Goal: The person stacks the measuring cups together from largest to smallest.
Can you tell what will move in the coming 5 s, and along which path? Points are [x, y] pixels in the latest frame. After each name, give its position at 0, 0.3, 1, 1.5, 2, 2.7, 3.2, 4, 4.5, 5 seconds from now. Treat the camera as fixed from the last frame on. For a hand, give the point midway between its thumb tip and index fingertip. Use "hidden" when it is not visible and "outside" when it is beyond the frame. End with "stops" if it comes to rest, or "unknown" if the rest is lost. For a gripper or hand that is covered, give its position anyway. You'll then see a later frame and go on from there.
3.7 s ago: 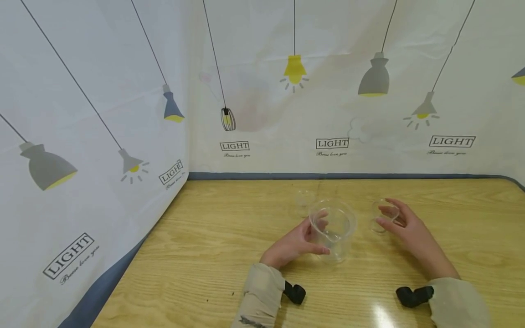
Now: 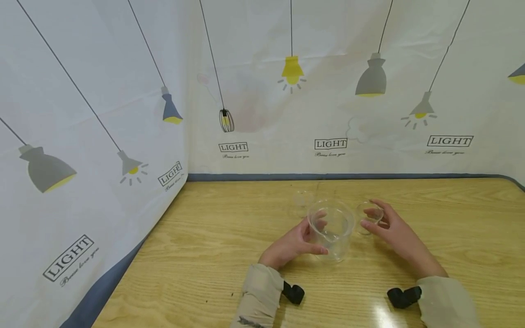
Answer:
medium clear measuring cup: [369, 218] [366, 219] [360, 223] [360, 223] [359, 224] [360, 224] [362, 223] [363, 218] [367, 215] [370, 211]
right hand: [362, 207] [359, 209] [354, 213] [354, 215] [353, 216] [351, 217] [353, 214] [357, 207] [358, 206] [361, 203]

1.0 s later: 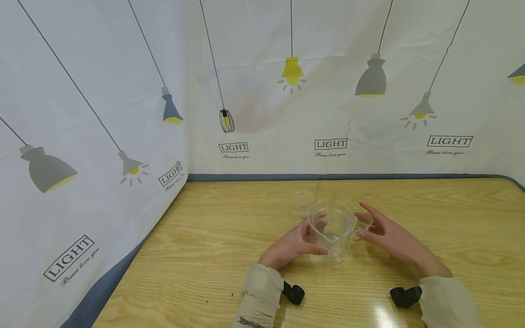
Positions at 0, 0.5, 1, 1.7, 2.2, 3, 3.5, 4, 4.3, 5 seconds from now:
medium clear measuring cup: [360, 223] [360, 224] [359, 224] [360, 225] [362, 223] [363, 218] [367, 215] [370, 212] [369, 210] [371, 205]
right hand: [354, 214] [354, 215] [353, 216] [351, 217] [353, 214] [357, 207] [358, 207] [361, 203] [362, 201] [364, 196]

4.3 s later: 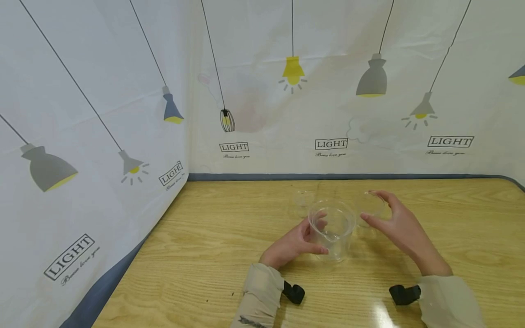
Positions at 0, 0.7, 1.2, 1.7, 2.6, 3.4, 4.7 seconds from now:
medium clear measuring cup: [370, 210] [371, 205] [372, 200] [373, 198] [363, 198] [344, 205] [334, 216]
right hand: [363, 201] [364, 196] [363, 191] [364, 188] [352, 188] [334, 195] [325, 208]

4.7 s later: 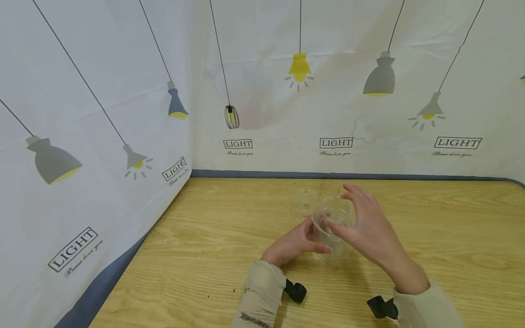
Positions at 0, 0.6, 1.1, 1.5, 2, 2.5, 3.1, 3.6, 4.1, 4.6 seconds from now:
medium clear measuring cup: [338, 215] [336, 220] [335, 223] stops

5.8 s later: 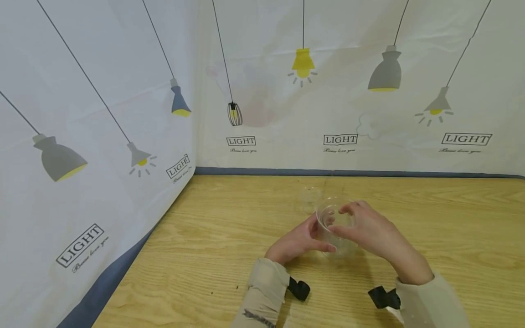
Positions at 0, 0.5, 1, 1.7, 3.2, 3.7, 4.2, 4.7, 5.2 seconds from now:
right hand: [331, 216] [331, 215] [331, 212] [333, 212] [333, 211] [332, 211] [334, 200] [336, 197] [339, 206]

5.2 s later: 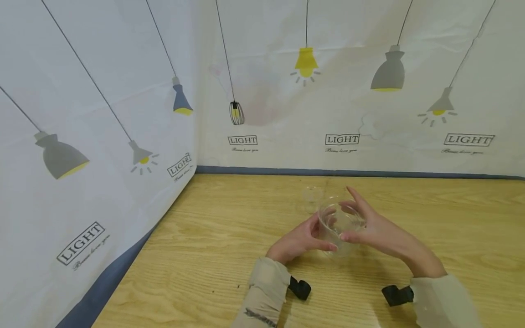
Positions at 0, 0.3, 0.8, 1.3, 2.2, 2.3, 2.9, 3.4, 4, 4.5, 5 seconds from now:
left hand: [332, 224] [332, 224] [332, 224] [332, 224] [330, 223] [330, 223] [331, 223] [331, 222] [328, 219] [326, 216] [319, 209]
right hand: [341, 206] [343, 209] [347, 209] [344, 215] [343, 218] [343, 218] [340, 220] [341, 220] [343, 221] stops

